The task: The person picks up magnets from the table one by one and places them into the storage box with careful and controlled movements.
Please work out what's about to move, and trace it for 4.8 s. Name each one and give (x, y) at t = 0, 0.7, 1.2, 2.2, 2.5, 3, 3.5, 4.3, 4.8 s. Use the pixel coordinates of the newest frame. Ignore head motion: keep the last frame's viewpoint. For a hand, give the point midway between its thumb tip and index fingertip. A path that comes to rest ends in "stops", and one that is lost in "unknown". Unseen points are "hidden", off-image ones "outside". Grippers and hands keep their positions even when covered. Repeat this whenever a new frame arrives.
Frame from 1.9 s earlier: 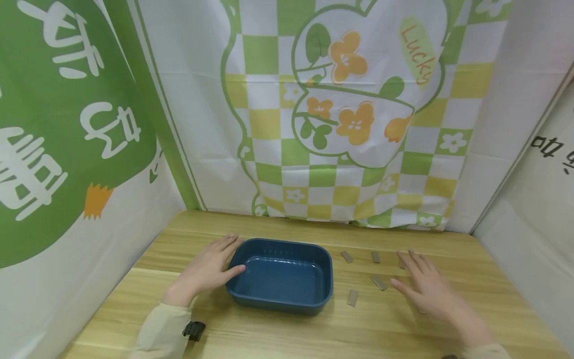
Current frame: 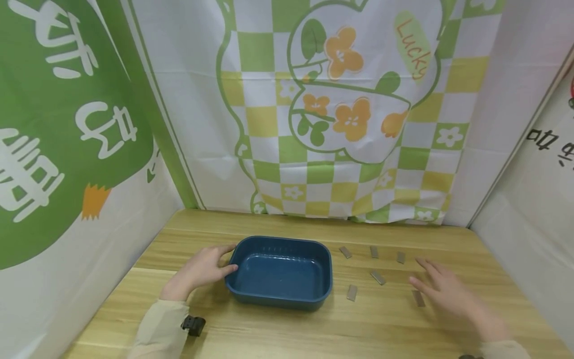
right hand: (403, 266) (406, 270) (406, 275) (405, 282) (404, 283) (405, 288) stops

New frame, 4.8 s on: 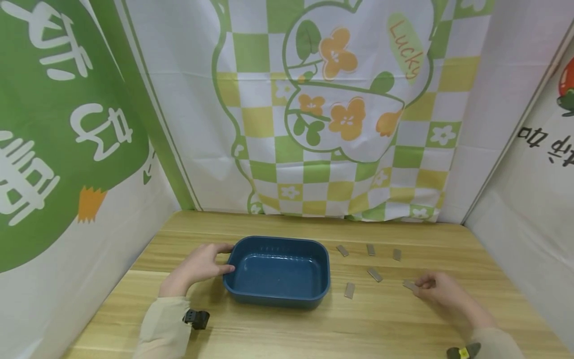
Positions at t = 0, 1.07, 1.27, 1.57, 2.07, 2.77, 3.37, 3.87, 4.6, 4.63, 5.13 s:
small rectangular silver magnet: (411, 286) (411, 286) (411, 286) (411, 286) (411, 285) (412, 285) (410, 282) (406, 276) (394, 266) (393, 266) (381, 260)
right hand: (404, 287) (405, 288) (405, 288) (405, 288) (406, 286) (407, 285) (405, 281) (400, 275) (387, 265) (386, 264) (376, 259)

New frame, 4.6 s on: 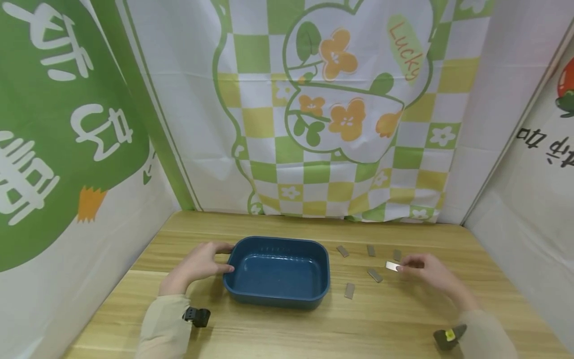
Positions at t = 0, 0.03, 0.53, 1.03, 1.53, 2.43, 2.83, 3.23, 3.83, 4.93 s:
small rectangular silver magnet: (394, 266) (393, 266) (381, 261) (375, 258) (365, 255) (346, 248) (339, 247) (331, 245) (322, 243) (303, 245)
right hand: (387, 265) (386, 265) (375, 260) (369, 257) (359, 253) (342, 247) (333, 245) (327, 244) (318, 241) (300, 243)

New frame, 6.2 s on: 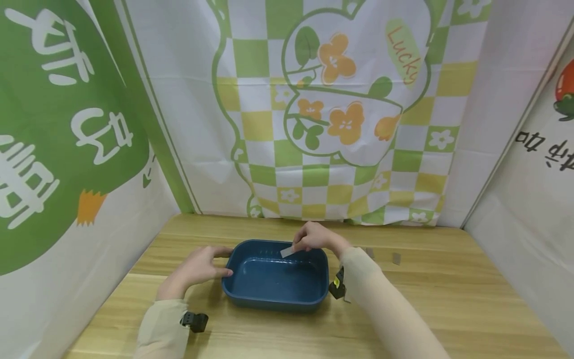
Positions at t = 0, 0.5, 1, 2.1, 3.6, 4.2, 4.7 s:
small rectangular silver magnet: (288, 251) (283, 255) (278, 255) (270, 260) (253, 268) stops
right hand: (285, 247) (281, 250) (276, 252) (267, 256) (272, 251) (278, 242) (287, 240)

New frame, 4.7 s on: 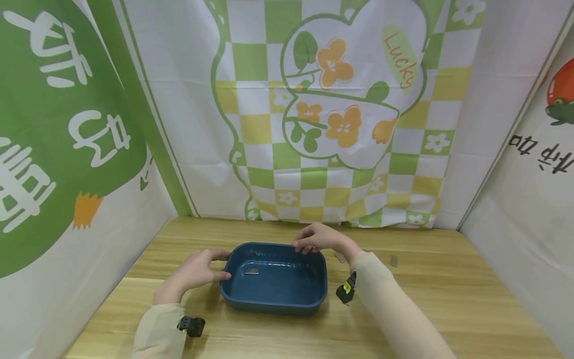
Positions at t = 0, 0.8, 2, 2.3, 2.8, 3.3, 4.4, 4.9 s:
right hand: (285, 243) (303, 241) (324, 247) (329, 250) (339, 254) (347, 258) (363, 268) (370, 266)

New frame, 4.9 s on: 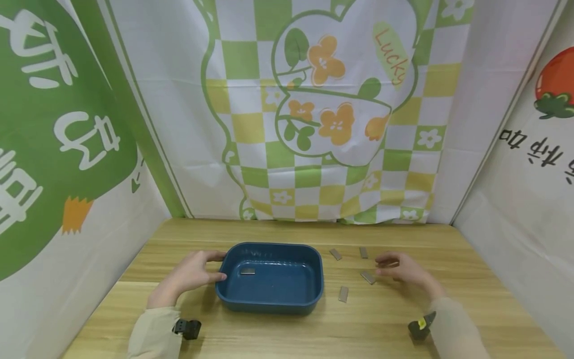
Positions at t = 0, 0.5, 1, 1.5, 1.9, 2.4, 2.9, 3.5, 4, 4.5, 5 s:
right hand: (366, 263) (363, 270) (360, 273) stops

